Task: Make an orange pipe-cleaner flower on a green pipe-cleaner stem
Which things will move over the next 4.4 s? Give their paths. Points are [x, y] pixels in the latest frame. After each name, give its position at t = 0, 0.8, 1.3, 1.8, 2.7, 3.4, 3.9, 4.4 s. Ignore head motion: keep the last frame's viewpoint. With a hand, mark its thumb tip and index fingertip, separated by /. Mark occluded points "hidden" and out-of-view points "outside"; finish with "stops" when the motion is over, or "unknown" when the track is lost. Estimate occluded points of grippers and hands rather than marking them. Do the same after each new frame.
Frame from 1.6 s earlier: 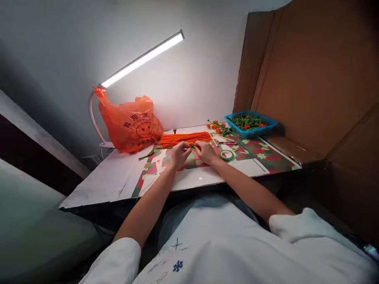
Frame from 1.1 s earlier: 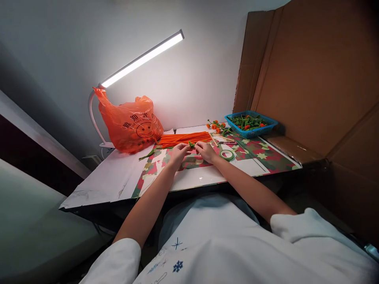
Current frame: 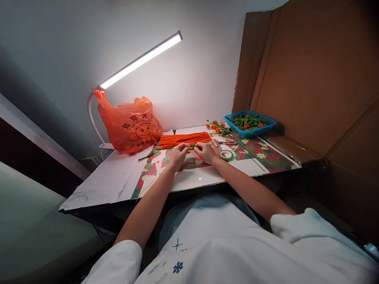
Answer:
left hand: [192, 146]/[190, 148] [195, 153]/[191, 157] [193, 150]/[191, 151] [193, 146]/[189, 146] [192, 145]/[190, 148] stops

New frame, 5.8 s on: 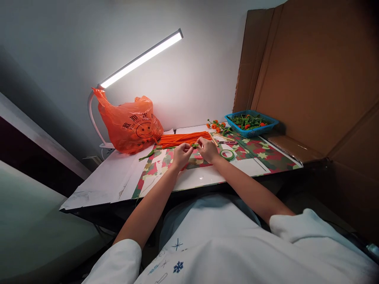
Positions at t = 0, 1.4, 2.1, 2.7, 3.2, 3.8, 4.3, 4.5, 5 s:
left hand: [193, 148]/[191, 150] [196, 146]/[193, 148] [192, 144]/[192, 146] [192, 145]/[191, 143] [193, 147]/[192, 144] [193, 145]/[190, 146] [194, 147]/[192, 149] stops
right hand: [196, 145]/[197, 148] [194, 151]/[196, 152] [192, 152]/[193, 147] [194, 146]/[196, 148] stops

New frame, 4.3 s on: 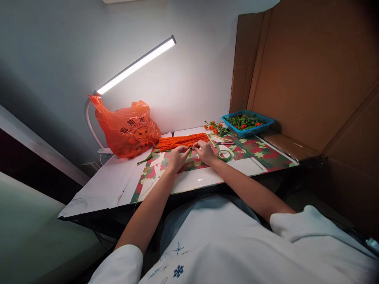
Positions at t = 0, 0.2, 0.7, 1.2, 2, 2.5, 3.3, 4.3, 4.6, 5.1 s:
left hand: [191, 149]/[190, 151] [190, 150]/[190, 153] [190, 150]/[189, 154] [190, 152]/[189, 155] [188, 147]/[189, 145] [191, 147]/[192, 149] [191, 147]/[191, 148] [190, 147]/[189, 145] [191, 148]/[187, 142] [194, 151]/[190, 142]

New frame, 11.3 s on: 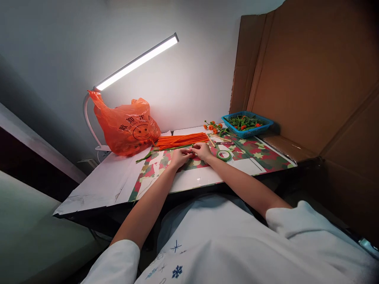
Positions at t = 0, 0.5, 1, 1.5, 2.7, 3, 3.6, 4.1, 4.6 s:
roll of green floral tape: [224, 155] [224, 155] [224, 155] [226, 150] [199, 168] [200, 168] [199, 166] [199, 168] [201, 171]
left hand: [194, 154]/[193, 153] [194, 154]/[192, 153] [186, 149]/[184, 144] [225, 155]/[226, 155] [206, 176]/[200, 177] [202, 177]/[203, 175] [200, 175]/[201, 173] [201, 180]/[201, 177] [204, 184]/[205, 181]
right hand: [190, 149]/[193, 151] [195, 144]/[195, 141] [232, 151]/[231, 149] [235, 147]/[236, 148] [204, 172]/[206, 171] [205, 168]/[209, 170] [207, 171]/[210, 171] [210, 180]/[210, 179] [209, 182]/[215, 175]

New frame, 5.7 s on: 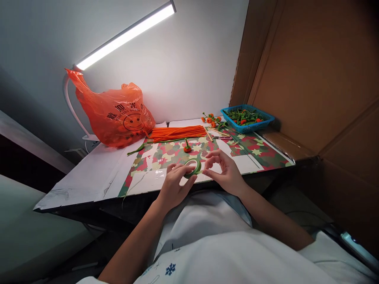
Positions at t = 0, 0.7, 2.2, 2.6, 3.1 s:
roll of green floral tape: [192, 167] [185, 162] hidden hidden hidden
thin strip of green floral tape: hidden [196, 162] [202, 165] [202, 167] [192, 152]
left hand: [195, 175]/[195, 172] [184, 163]/[187, 165] [185, 159]/[179, 169] [183, 157]/[179, 166] [169, 144]/[166, 154]
right hand: [202, 170]/[207, 158] [202, 169]/[200, 161] [184, 164]/[195, 171] [186, 162]/[194, 167] [193, 152]/[204, 158]

